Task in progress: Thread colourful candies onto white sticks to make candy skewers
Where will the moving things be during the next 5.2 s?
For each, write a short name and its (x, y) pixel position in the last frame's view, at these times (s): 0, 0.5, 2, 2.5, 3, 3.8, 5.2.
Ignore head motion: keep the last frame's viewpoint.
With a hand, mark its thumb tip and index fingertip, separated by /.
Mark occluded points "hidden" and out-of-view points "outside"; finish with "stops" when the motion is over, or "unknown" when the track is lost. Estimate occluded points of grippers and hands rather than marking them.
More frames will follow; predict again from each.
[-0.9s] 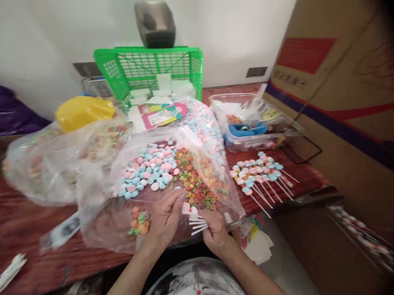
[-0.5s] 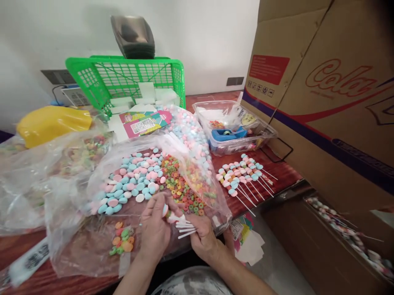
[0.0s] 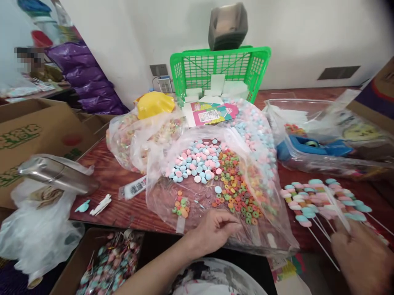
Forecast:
bunch of white sticks: (241, 223) (238, 219) hidden (243, 215) (248, 220) (242, 224) (271, 217)
pale blue round marshmallow: hidden hidden (210, 193) (215, 189) (214, 194) (219, 194) (252, 208)
left hand: (239, 220)/(241, 223) (204, 181)/(203, 183) (213, 194)/(212, 187) (218, 194)/(214, 186) (215, 198)/(219, 192) (220, 200)/(218, 183) (219, 200)/(222, 200)

